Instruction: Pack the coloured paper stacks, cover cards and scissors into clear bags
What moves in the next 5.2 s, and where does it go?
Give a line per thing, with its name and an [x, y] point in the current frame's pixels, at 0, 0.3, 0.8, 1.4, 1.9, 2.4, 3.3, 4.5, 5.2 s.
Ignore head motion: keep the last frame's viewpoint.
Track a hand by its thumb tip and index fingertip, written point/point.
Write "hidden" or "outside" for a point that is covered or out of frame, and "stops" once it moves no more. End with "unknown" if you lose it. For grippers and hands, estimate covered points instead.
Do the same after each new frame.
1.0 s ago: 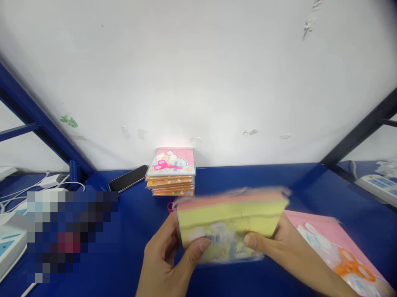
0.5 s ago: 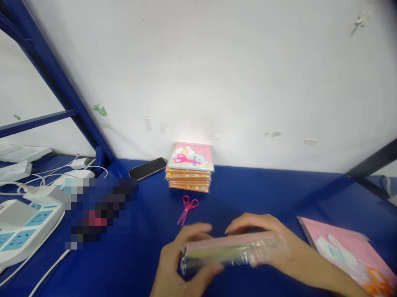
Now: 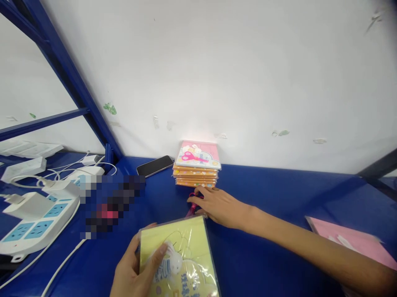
yellow paper pack in clear bag: [180, 262] [186, 263] [222, 253] [244, 265] [243, 263] [244, 259] [243, 258] [243, 245] [241, 266]
pink scissors: [194, 205] [218, 207] [246, 218] [245, 212] [246, 215] [240, 219] [235, 239] [250, 249] [245, 268]
left hand: [169, 235]/[154, 224] [174, 227]/[152, 214] [208, 235]/[216, 229] [230, 248]/[229, 226] [228, 246]/[234, 233] [224, 242]/[233, 232] [221, 237]/[233, 223] [216, 223]/[212, 210] [204, 228]/[214, 223]
right hand: [199, 208]/[191, 200] [220, 206]/[225, 208] [246, 218]/[239, 223] [244, 209]/[242, 216] [244, 211]/[238, 208] [237, 216]/[232, 207] [237, 223]/[228, 224] [261, 205]/[257, 206] [263, 231]/[249, 229]

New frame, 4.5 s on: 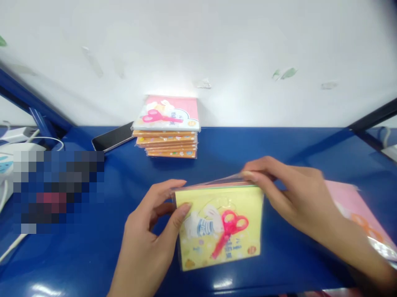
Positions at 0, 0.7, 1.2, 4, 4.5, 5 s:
yellow paper pack in clear bag: [219, 225] [218, 237] [219, 237] [223, 221] [244, 157] [236, 142]
pink scissors: [228, 230] [222, 240] [225, 243] [227, 222] [246, 157] [237, 142]
pink paper pack with orange scissors: [357, 216] [357, 216] [357, 216] [319, 213] [321, 231] [314, 221]
left hand: [187, 202]/[183, 187] [179, 204]/[190, 196] [185, 218]/[196, 207] [222, 255]/[221, 202] [245, 177]/[240, 147] [234, 159]/[233, 143]
right hand: [247, 175]/[241, 175] [245, 198]/[230, 197] [247, 212]/[229, 205] [330, 229]/[321, 199] [310, 275]/[305, 227] [330, 258]/[309, 222]

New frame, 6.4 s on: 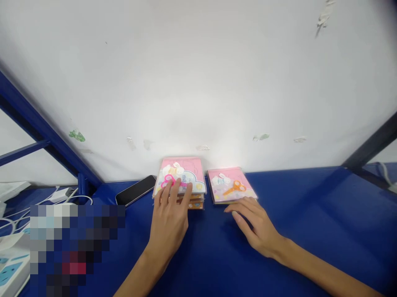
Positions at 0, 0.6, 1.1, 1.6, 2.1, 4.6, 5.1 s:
pink paper stack with ambulance outline: [181, 175] [231, 263] [238, 273] [243, 273] [201, 258] [185, 262] [188, 267]
white and blue rabbit cover card: [179, 179] [241, 284] [248, 290] [254, 282] [214, 262] [200, 261] [236, 288]
pink scissors: [173, 184] [206, 232] outside [268, 292] [273, 268] [262, 238] [262, 238]
clear plastic bag: [180, 177] [231, 265] [238, 273] [242, 272] [265, 261] [299, 232] [299, 232]
right hand: [235, 214]/[226, 213] [255, 261]/[238, 245] [247, 259]/[235, 245] [246, 231]/[240, 222] [256, 223]/[253, 218] [321, 200]/[319, 202] [259, 293]/[244, 284]

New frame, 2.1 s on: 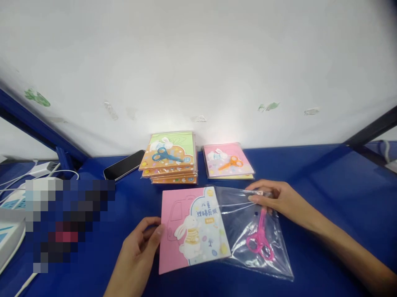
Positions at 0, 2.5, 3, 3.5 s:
pink paper stack with ambulance outline: [191, 229] [174, 233] [177, 237] [180, 241]
white and blue rabbit cover card: [203, 232] [190, 232] [224, 262] [309, 184]
pink scissors: [261, 237] [253, 210] stops
clear plastic bag: [254, 231] [294, 207] stops
left hand: [167, 221]/[167, 219] [156, 234]/[150, 214] unknown
right hand: [249, 198]/[246, 193] [323, 176]/[317, 178] [249, 268]/[233, 255] [336, 185]/[316, 196]

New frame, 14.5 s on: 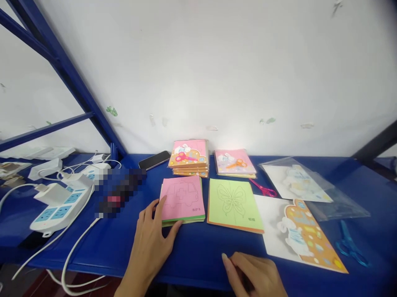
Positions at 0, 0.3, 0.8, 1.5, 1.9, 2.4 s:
right hand: [227, 259]/[236, 285] [228, 263]/[232, 283] [231, 268]/[233, 286] stops

